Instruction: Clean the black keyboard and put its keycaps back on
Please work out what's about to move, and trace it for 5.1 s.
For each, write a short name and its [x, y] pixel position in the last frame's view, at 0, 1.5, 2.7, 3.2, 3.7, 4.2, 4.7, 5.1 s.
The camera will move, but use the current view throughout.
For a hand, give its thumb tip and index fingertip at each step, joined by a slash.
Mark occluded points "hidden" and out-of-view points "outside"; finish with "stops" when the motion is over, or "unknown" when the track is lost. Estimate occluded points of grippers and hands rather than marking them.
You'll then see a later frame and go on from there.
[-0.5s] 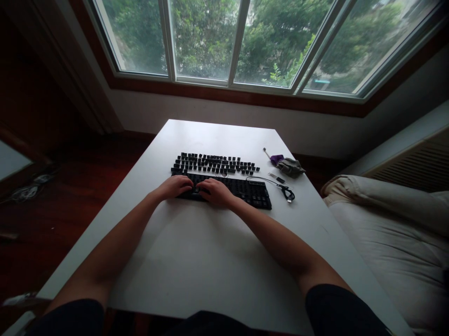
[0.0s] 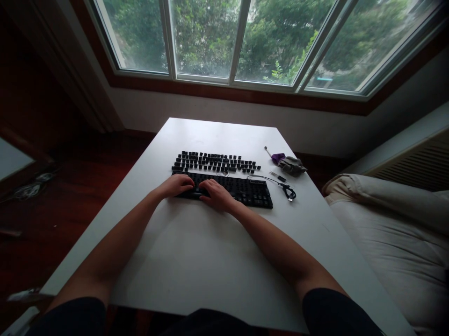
small black keycap: [185, 170] [185, 170] [187, 167] [188, 166] [191, 183] [190, 186] stops
left hand: [193, 187]/[195, 187] [191, 190]/[192, 188] [186, 169]/[190, 170] [189, 168]/[192, 168] [190, 186]/[191, 185] stops

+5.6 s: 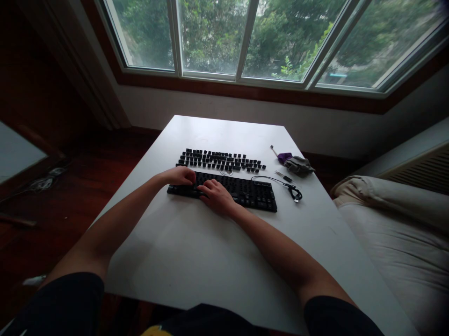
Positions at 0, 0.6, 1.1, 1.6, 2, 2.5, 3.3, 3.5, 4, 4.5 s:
small black keycap: [193, 183] [194, 184] [194, 183] [194, 183] [186, 169] [189, 171] [206, 178] [206, 182] [205, 183] [204, 186]
left hand: [191, 185]/[194, 184] [193, 186]/[194, 184] [193, 185]/[194, 183] [193, 185]/[194, 184] [187, 172]/[188, 170] [190, 172]/[190, 171] [205, 175]/[205, 173] [198, 166]/[196, 167] [172, 164]/[172, 163] [178, 167]/[181, 163]
right hand: [201, 197]/[197, 189] [202, 197]/[198, 189] [202, 198]/[198, 189] [202, 197]/[198, 189] [202, 197]/[198, 190] [203, 189]/[200, 186] [206, 184]/[206, 182] [206, 184]/[206, 182] [206, 186]/[205, 185] [205, 188]/[204, 188]

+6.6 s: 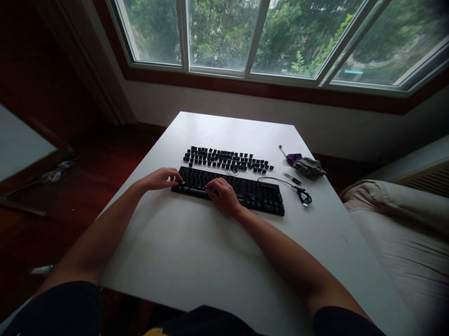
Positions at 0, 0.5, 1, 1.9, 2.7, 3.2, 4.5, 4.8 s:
small black keycap: [207, 188] [208, 187] [212, 181] [202, 191] [195, 210] stops
right hand: [208, 190]/[207, 190] [208, 190]/[208, 189] [214, 184]/[213, 181] [205, 198]/[200, 192] [198, 213]/[193, 211] stops

